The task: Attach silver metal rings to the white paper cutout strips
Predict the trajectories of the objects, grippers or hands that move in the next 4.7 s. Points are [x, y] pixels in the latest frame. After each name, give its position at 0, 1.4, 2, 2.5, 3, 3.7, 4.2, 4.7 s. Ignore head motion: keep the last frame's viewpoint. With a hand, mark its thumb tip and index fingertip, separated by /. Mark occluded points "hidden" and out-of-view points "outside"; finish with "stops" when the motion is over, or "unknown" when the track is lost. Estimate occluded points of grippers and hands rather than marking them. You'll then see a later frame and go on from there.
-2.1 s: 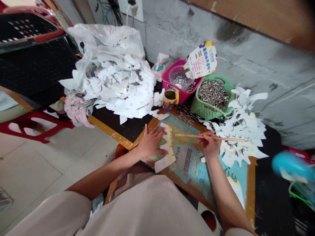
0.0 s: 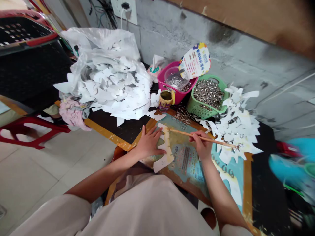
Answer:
wooden glue stick: [203, 138] [243, 174] [248, 215] [258, 212] outside [254, 213] [248, 211] [246, 203]
white scalloped paper strip: [167, 148] [168, 148] [169, 146] [191, 148] [205, 151] [210, 154] stops
white scalloped paper strip with rings: [228, 178] [228, 178] [240, 178] [236, 179] [250, 201] [253, 202] stops
left hand: [167, 152]/[164, 135] [165, 152]/[165, 140] [161, 166]/[157, 169] [205, 165]/[205, 167] [227, 166]/[224, 162] [207, 142]/[212, 144] [200, 142]/[203, 140] [207, 146]/[204, 140]
right hand: [196, 135]/[194, 136] [255, 177]/[240, 168] [240, 200]/[242, 194] [244, 202]/[257, 201] [259, 227]/[282, 234] [242, 203]/[247, 202] [239, 200]/[244, 199] [236, 194]/[237, 188]

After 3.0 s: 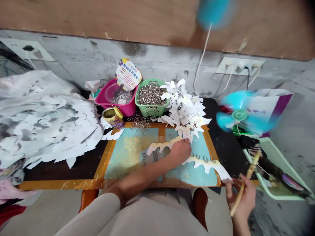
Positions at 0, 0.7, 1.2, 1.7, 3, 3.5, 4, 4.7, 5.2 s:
wooden glue stick: [245, 184] [216, 172] [212, 173] [206, 169] [170, 142] [169, 142] [172, 148] [178, 160] [175, 165]
white scalloped paper strip: [166, 144] [172, 145] [172, 145] [172, 145] [158, 146] [162, 146] [165, 146] [171, 145] [171, 145]
silver metal ring: hidden hidden [160, 138] [160, 138] [149, 140] [157, 139] [159, 140] stops
left hand: [189, 147]/[187, 145] [168, 135]/[173, 135] [161, 138]/[164, 135] [164, 140]/[161, 136] [149, 141]/[147, 140] [158, 141]/[156, 133] [156, 141]/[158, 134] [91, 173]/[74, 172] unknown
right hand: [227, 180]/[241, 174] [207, 170]/[210, 166] [204, 169]/[207, 165] [198, 166]/[198, 160] [163, 145]/[164, 141] [164, 143]/[163, 140] [168, 148]/[165, 146] [172, 157]/[170, 154] [171, 163]/[168, 160]

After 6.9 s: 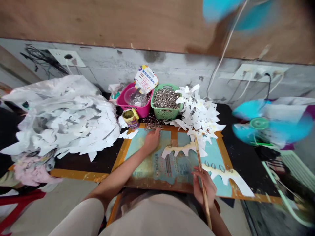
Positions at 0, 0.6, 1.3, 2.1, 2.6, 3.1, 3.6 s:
wooden glue stick: [203, 182] [208, 177] [211, 180] [236, 177] [229, 175] [220, 174] [215, 180]
silver metal ring: [159, 130] [180, 131] [194, 140] [191, 139] hidden hidden hidden
left hand: [158, 136]/[160, 130] [177, 136]/[182, 132] [193, 142]/[195, 138] [188, 143]/[191, 137] stops
right hand: [196, 177]/[194, 174] [200, 172]/[199, 169] [204, 173]/[203, 170] [235, 169]/[221, 161] [224, 164]/[214, 162] [211, 164]/[212, 161] [209, 173]/[206, 170]

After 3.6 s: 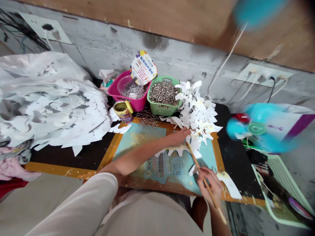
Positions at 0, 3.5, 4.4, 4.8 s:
wooden glue stick: [207, 183] hidden [220, 195] [222, 197]
left hand: [183, 141]/[190, 137] [175, 120]/[175, 119] [169, 106]/[170, 101] [168, 98]/[168, 93]

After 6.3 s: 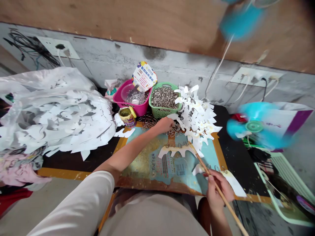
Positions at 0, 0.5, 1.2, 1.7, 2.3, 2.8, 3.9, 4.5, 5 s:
wooden glue stick: [219, 190] [218, 190] [216, 188] [211, 184] [213, 185] [213, 186] [191, 142] [132, 102] [163, 118]
white scalloped paper strip: hidden hidden hidden hidden hidden hidden hidden [104, 134] [135, 149]
silver metal ring: hidden hidden [172, 123] [170, 124] [175, 135] [175, 143] hidden hidden hidden
left hand: [170, 128]/[172, 128] [172, 125]/[174, 125] [170, 125]/[174, 123] [170, 128]/[172, 123] [173, 137]/[175, 138] [171, 143]/[173, 145] [118, 136]/[119, 131] [95, 131]/[98, 129] [136, 168]/[142, 165]
right hand: [210, 177]/[209, 174] [210, 176]/[209, 173] [206, 174]/[205, 172] [203, 171]/[202, 167] [203, 172]/[202, 168] [203, 173]/[203, 169] [181, 135]/[181, 135] [125, 104]/[130, 110] [161, 112]/[163, 118]

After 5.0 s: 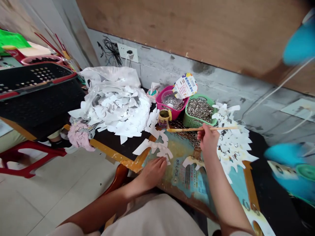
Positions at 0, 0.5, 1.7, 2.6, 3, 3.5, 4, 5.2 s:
wooden glue stick: [203, 129] [210, 145] [191, 177] [187, 199] [190, 213] [246, 189] [204, 156] [204, 155]
white scalloped paper strip: [165, 148] [171, 160] stops
white scalloped paper strip: [145, 145] [134, 144] stops
left hand: [163, 167]/[168, 166] [163, 157]/[169, 151] [170, 172]/[169, 164] [167, 175]/[166, 159] [167, 175]/[167, 159] [167, 175]/[166, 159] [166, 176]/[166, 160] [166, 176]/[166, 162]
right hand: [204, 123]/[203, 128] [220, 144]/[217, 147] [185, 170]/[181, 166] [186, 204]/[179, 197] [189, 220]/[177, 214] [281, 198]/[239, 186] [201, 154]/[202, 156] [201, 154]/[199, 155]

